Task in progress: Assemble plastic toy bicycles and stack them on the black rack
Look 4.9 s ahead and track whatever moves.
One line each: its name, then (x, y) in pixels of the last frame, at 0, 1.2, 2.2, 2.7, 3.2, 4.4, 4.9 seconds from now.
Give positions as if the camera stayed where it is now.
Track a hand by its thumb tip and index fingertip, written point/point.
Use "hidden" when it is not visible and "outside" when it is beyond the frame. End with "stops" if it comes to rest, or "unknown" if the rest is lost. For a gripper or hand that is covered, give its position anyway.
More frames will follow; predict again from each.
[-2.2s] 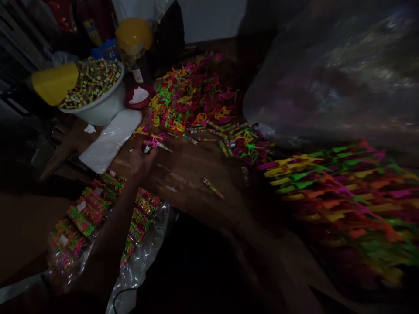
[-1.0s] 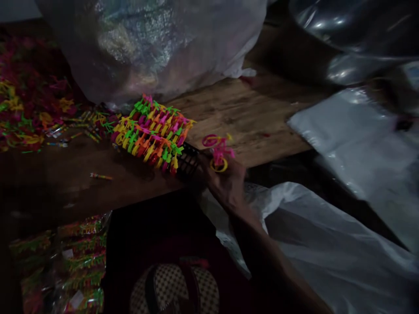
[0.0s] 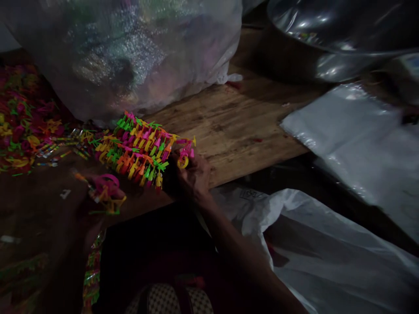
pink toy bicycle with yellow wheel and handlebar: (185, 151) (186, 151) (177, 147) (175, 148) (175, 146) (172, 151) (172, 151)
yellow toy bicycle with pink wheels and green handlebar: (107, 194) (127, 194) (131, 192) (137, 187) (159, 223) (163, 214) (142, 220)
yellow candy stick with white ends: hidden (94, 187) (96, 186) (98, 179) (128, 207) (152, 216) (120, 218)
left hand: (94, 183)/(104, 188) (117, 176)/(123, 180) (120, 177)/(125, 182) (123, 169)/(128, 176) (151, 203)/(155, 211) (166, 214)/(170, 196) (136, 208)/(146, 199)
right hand: (175, 156)/(172, 157) (174, 156)/(172, 158) (174, 160)/(169, 159) (175, 159)/(168, 150) (173, 158)/(166, 153) (167, 164)/(160, 160) (171, 180)/(165, 176)

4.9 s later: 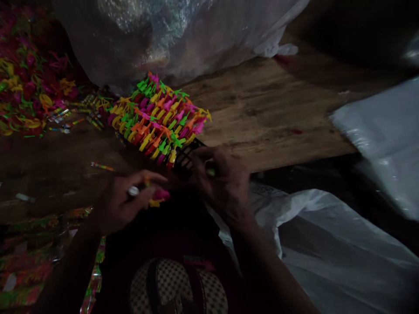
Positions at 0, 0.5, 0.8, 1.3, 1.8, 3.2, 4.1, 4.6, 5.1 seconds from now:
yellow toy bicycle with pink wheels and green handlebar: (157, 195) (148, 174) (142, 162) (135, 168) (121, 187) (144, 217) (169, 212) (177, 201) (180, 200)
yellow candy stick with white ends: (134, 191) (128, 178) (125, 171) (114, 171) (92, 191) (120, 204) (113, 202) (136, 197) (136, 193)
right hand: (193, 158)/(186, 153) (170, 159)/(168, 159) (172, 157)/(169, 165) (169, 156)/(169, 156) (155, 190)/(149, 191) (165, 211)/(153, 205) (168, 219)/(164, 217) (173, 222)/(177, 231) (175, 223)/(172, 226)

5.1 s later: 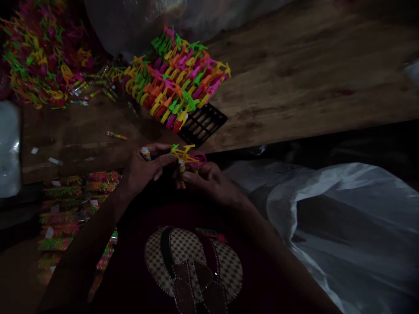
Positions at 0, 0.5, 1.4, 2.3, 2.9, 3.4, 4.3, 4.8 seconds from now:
yellow toy bicycle with pink wheels and green handlebar: (187, 158) (229, 135) (202, 124) (194, 115) (187, 128) stops
yellow candy stick with white ends: (145, 154) (146, 148) (143, 130) (190, 125) (151, 121) (141, 152) (118, 156) (124, 138)
left hand: (177, 156)/(173, 151) (173, 142)/(177, 140) (166, 113)/(175, 108) (200, 109)/(197, 92) (182, 120)/(177, 97) (143, 155)/(142, 147) (114, 157)/(116, 159) (68, 141)/(72, 134)
right hand: (180, 176)/(178, 184) (206, 151)/(207, 158) (193, 129)/(188, 136) (189, 127)/(186, 136) (199, 125)/(194, 120) (165, 163)/(165, 172) (118, 165)/(118, 161) (126, 141)/(132, 142)

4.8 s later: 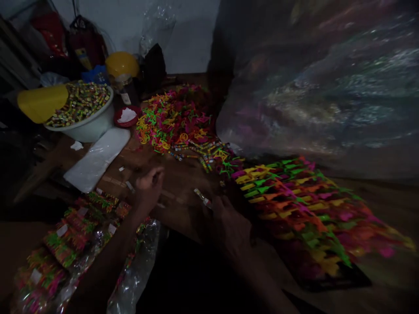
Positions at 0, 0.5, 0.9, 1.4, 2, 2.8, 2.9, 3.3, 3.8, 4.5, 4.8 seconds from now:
pink toy bicycle with red wheels: hidden (165, 147) (163, 154) (172, 162) (188, 189) (216, 211) (218, 207) (209, 210) (215, 223) (213, 233) (218, 229)
orange wrapped candy stick: hidden hidden hidden (220, 203) (243, 212) (255, 225) (263, 223) (270, 234) (276, 242) (265, 256) (268, 254)
yellow candy stick with white ends: (204, 199) (212, 189) (202, 199) (209, 193) (223, 197) (230, 204) (235, 200) (232, 214) (230, 223) (244, 244) (249, 240)
blue multicolored candy stick: hidden hidden hidden hidden (219, 202) (231, 205) (233, 205) (231, 215) (229, 229) (226, 237) (233, 232)
left hand: (160, 174)/(164, 170) (164, 155)/(163, 152) (164, 153)/(163, 160) (174, 168)/(172, 170) (193, 188)/(187, 186) (224, 220)/(219, 201) (226, 214)/(217, 200) (221, 211)/(211, 211) (223, 225)/(216, 223) (224, 239)/(216, 232) (229, 235)/(221, 231)
right hand: (206, 203)/(210, 207) (220, 198)/(217, 200) (210, 206)/(209, 197) (213, 203)/(209, 198) (223, 209)/(219, 212) (238, 218)/(233, 210) (237, 213)/(233, 208) (235, 225)/(230, 219) (232, 237)/(229, 229) (226, 247)/(226, 246) (234, 239)/(229, 243)

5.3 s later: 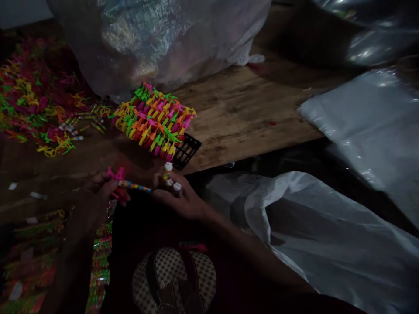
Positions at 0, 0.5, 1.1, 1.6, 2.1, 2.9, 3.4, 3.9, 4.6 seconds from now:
pink toy bicycle with red wheels: (118, 185) (146, 170) (157, 140) (181, 144) (211, 133) (225, 160) (209, 136) (203, 123) (192, 121)
orange wrapped candy stick: (177, 188) (221, 131) (209, 112) stops
yellow candy stick with white ends: (168, 172) (221, 123) (216, 106) stops
blue multicolored candy stick: (135, 186) (163, 179) (176, 150) (183, 144) (205, 142) hidden hidden hidden hidden
left hand: (120, 177)/(116, 180) (145, 164)/(140, 171) (160, 134)/(151, 146) (180, 133)/(170, 140) (182, 142)/(190, 113) (175, 146)/(185, 115) (181, 118)/(194, 101) (181, 119)/(195, 105) (186, 131)/(200, 105)
right hand: (154, 193)/(159, 195) (219, 135)/(215, 130) (217, 101)/(224, 96) (186, 149)/(176, 139) (200, 145)/(198, 143) (206, 162)/(205, 162) (193, 141)/(191, 144) (189, 132)/(187, 133) (187, 134)/(182, 131)

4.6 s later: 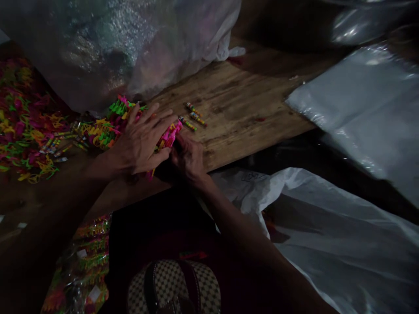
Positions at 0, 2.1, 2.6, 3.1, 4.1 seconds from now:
pink toy bicycle with red wheels: (172, 134) (167, 150) (167, 150) (167, 150) hidden
green toy bicycle with yellow wheels: hidden hidden (12, 195) (10, 209) (28, 214)
left hand: (166, 147)/(178, 117) (46, 181)/(26, 181) (15, 189)/(28, 192) (0, 211)/(11, 205) (15, 210)/(12, 201)

